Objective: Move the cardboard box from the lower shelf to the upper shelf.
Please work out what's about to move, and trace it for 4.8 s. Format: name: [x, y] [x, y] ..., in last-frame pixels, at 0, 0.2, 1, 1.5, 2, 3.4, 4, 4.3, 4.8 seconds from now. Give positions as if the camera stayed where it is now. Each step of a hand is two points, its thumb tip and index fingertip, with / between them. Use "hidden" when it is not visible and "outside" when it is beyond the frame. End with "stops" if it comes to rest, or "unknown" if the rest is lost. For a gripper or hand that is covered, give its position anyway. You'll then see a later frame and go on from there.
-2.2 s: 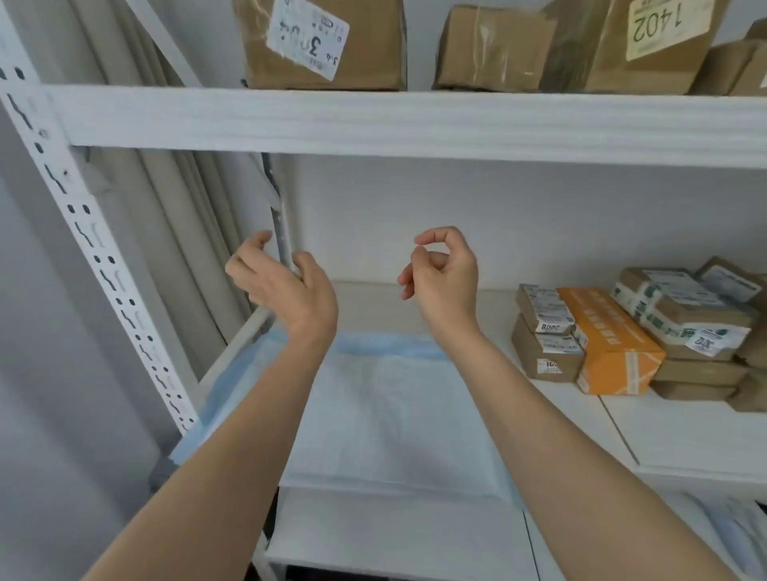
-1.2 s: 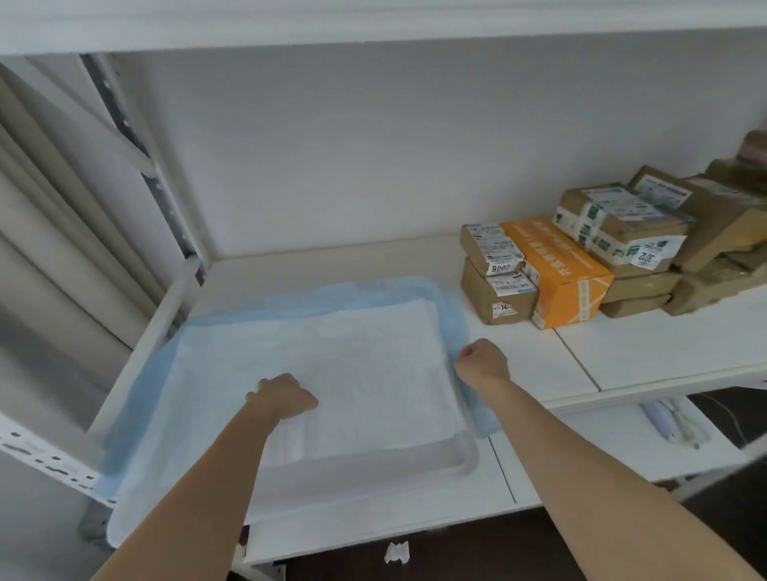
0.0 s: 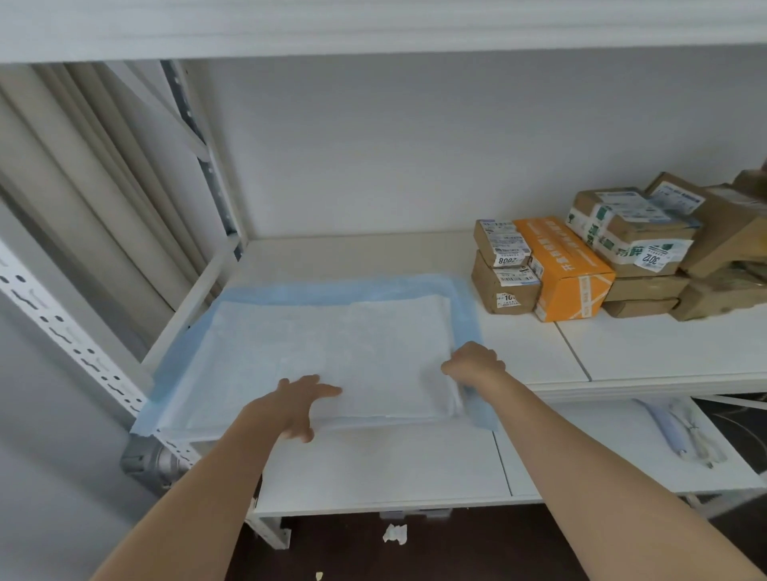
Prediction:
blue-edged white pad: [324, 357] [333, 331] [337, 311] [335, 317] stops
box with green-printed tape, label 3012: [630, 230] [630, 230] [630, 230] [630, 230] [632, 224] [556, 179] [450, 198] [392, 213] [381, 247]
left hand: [303, 433]/[339, 385] [324, 397]/[356, 366] [344, 366]/[325, 353] [413, 320]/[397, 315] [544, 266]/[539, 263] [578, 167]/[535, 185] [445, 202]/[432, 207] [392, 190]/[391, 209] [353, 234]/[357, 249]
right hand: [451, 366]/[456, 362] [448, 345]/[448, 332] [423, 355]/[418, 348] [484, 315]/[475, 308] [632, 248]/[673, 221] [627, 172]/[582, 197] [517, 183]/[486, 207] [431, 203]/[430, 202] [413, 241]/[414, 241]

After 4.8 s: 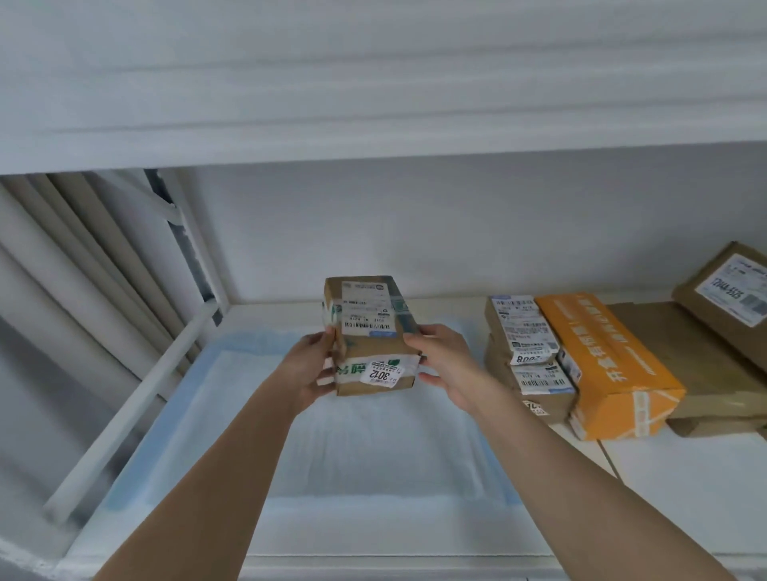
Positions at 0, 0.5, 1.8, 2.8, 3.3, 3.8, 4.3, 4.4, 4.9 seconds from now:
box with green-printed tape, label 3012: [369, 333] [414, 356] [396, 354] stops
orange box: [609, 364] [609, 364] [601, 365] [625, 351] [636, 305] [685, 317] [750, 336] [745, 333] [744, 327]
small box, label 2008: [521, 328] [521, 328] [521, 328] [521, 328] [521, 328] [521, 328] [525, 332] [528, 335] [552, 298]
left hand: [330, 324]/[338, 338] [396, 344]/[396, 355] [548, 338]/[549, 334] [609, 323]/[587, 332] [549, 310]/[562, 299] [522, 320]/[517, 337] [519, 342]/[517, 352] [516, 345]/[521, 351] [534, 333]/[574, 334]
right hand: [406, 335]/[409, 331] [444, 360]/[448, 356] [642, 355]/[646, 357] [711, 317]/[681, 330] [695, 295]/[654, 313] [764, 316]/[702, 327] outside/[696, 354] outside/[687, 354] outside/[677, 355]

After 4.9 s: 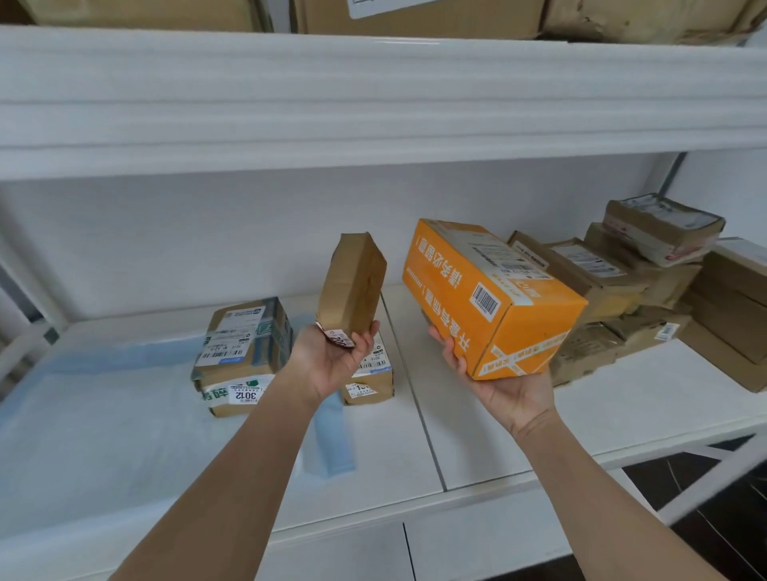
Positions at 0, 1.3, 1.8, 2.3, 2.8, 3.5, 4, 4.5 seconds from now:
orange box: [491, 300] outside outside outside outside outside outside [752, 4]
small box, label 2008: [351, 289] outside hidden hidden hidden outside outside outside
left hand: [338, 321]/[370, 318] outside outside unknown
right hand: [519, 319]/[449, 327] outside unknown

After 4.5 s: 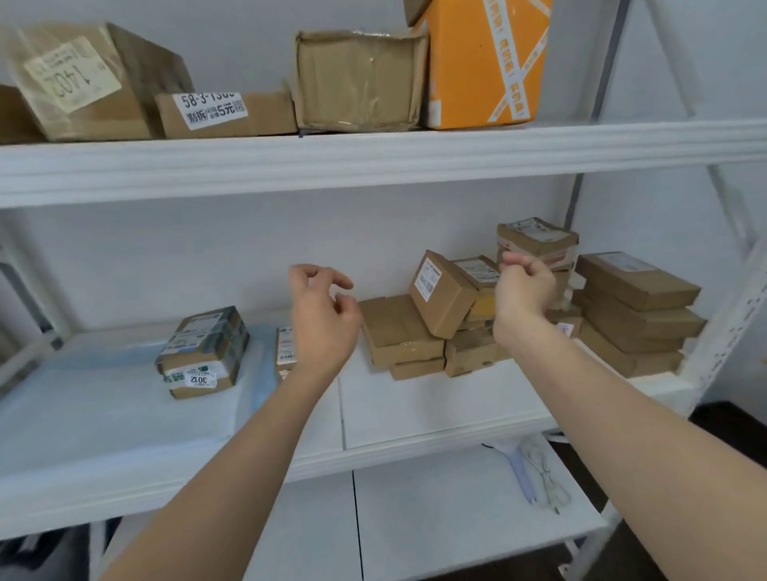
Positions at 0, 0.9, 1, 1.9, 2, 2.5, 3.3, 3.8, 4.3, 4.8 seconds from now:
small box, torn label 100: [286, 351] [286, 351] [286, 351] [286, 351] [286, 351] [286, 351] [286, 351] [297, 350] [305, 338] [285, 319]
flat plain cardboard box: [399, 329] [399, 329] [399, 329] [332, 289] [316, 282] [318, 289] [351, 300] [360, 308] [369, 309] [354, 305]
brown box with barcode label: [442, 294] [442, 294] [431, 287] [389, 296] [376, 303] [340, 336] stops
left hand: [338, 295]/[350, 287] [355, 352]/[355, 354] [365, 343]/[361, 352] [321, 305]/[304, 312] [305, 301]/[290, 309] [283, 304]/[293, 310] [294, 325]/[302, 327] [321, 347]/[281, 340] [285, 332]/[290, 343] [245, 332]/[271, 336]
right hand: [513, 278]/[505, 255] [436, 311]/[479, 327] [417, 315]/[459, 338] [400, 312]/[406, 326] [386, 323]/[392, 335] [379, 323]/[390, 347] [373, 299]/[382, 301] [387, 300]/[396, 302] [393, 305]/[404, 297] [375, 298]/[386, 288]

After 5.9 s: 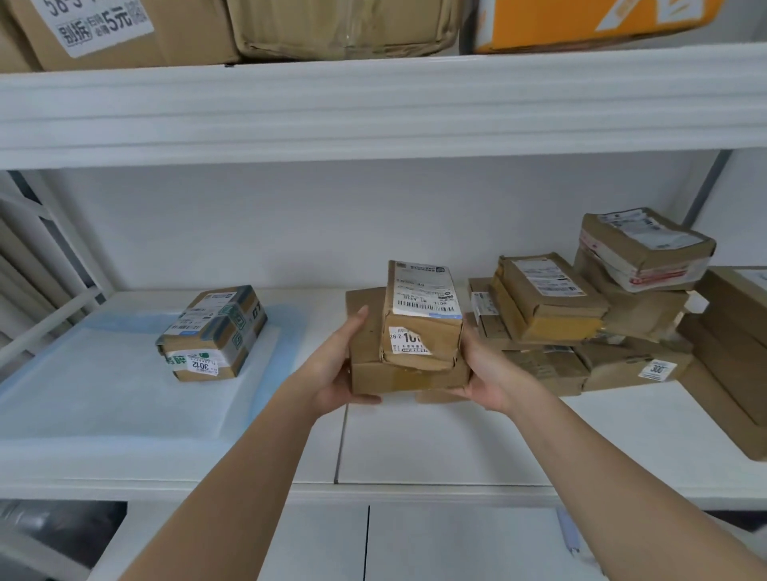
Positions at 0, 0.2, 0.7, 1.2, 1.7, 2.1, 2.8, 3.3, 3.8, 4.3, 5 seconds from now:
small box, torn label 100: [421, 314] [419, 327] [432, 338] [346, 433] outside hidden [420, 513] [559, 456] hidden hidden outside
flat plain cardboard box: [401, 359] [398, 372] [346, 361] [329, 478] outside outside [455, 567] [517, 539] hidden hidden outside
left hand: [370, 322]/[380, 335] [365, 347]/[363, 351] [318, 363]/[304, 362] [255, 455]/[279, 455] [299, 566]/[311, 504] outside/[503, 456] [333, 555]/[380, 491] [384, 500]/[422, 412] unknown
right hand: [458, 308]/[429, 323] [480, 292]/[453, 312] [444, 305]/[435, 315] [410, 374]/[410, 371] [558, 508]/[478, 527] outside [518, 576]/[616, 405] outside/[586, 540] unknown

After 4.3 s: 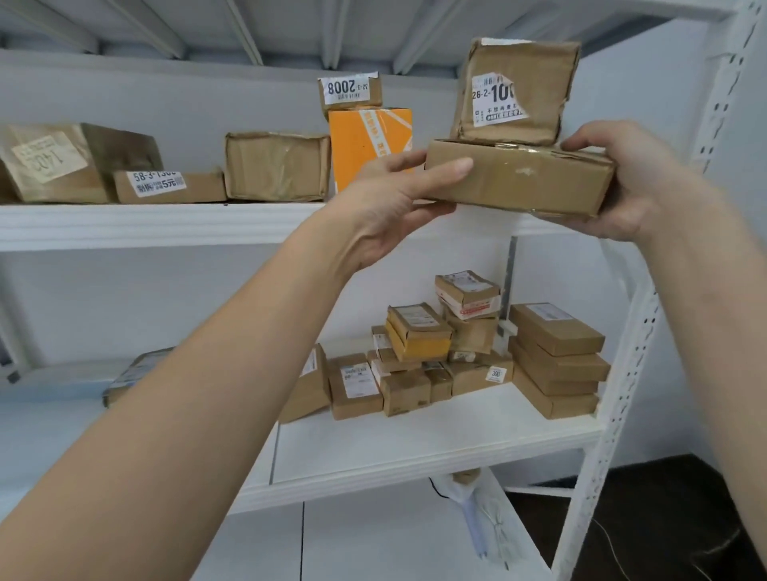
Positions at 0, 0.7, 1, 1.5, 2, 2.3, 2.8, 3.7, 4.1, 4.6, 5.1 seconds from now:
small box, torn label 100: [515, 93] [460, 131] [464, 134] [464, 134] hidden hidden hidden hidden hidden hidden hidden
flat plain cardboard box: [518, 177] [469, 183] [462, 183] [471, 180] [471, 180] [471, 180] hidden hidden hidden hidden hidden
box with yellow tape: [418, 332] [418, 332] [418, 332] [418, 332] [418, 332] [418, 332] [412, 329] [354, 304] [292, 336] [230, 364] [94, 361]
left hand: [461, 167]/[437, 166] [440, 184]/[420, 181] [434, 185]/[418, 194] [417, 217]/[417, 222] [353, 315]/[352, 320] [316, 341]/[317, 346] [309, 370]/[313, 367] [323, 319]/[319, 334] [287, 332]/[296, 344] [212, 364]/[243, 374] [43, 379]/[66, 378]
right hand: [559, 147]/[547, 155] [520, 150]/[509, 169] [509, 157]/[501, 159] [523, 215]/[525, 199] [459, 296]/[454, 285] [425, 328]/[429, 314] [397, 334]/[433, 312] [361, 313]/[374, 314] [330, 329]/[336, 304] [279, 327]/[263, 336] [147, 362]/[153, 351]

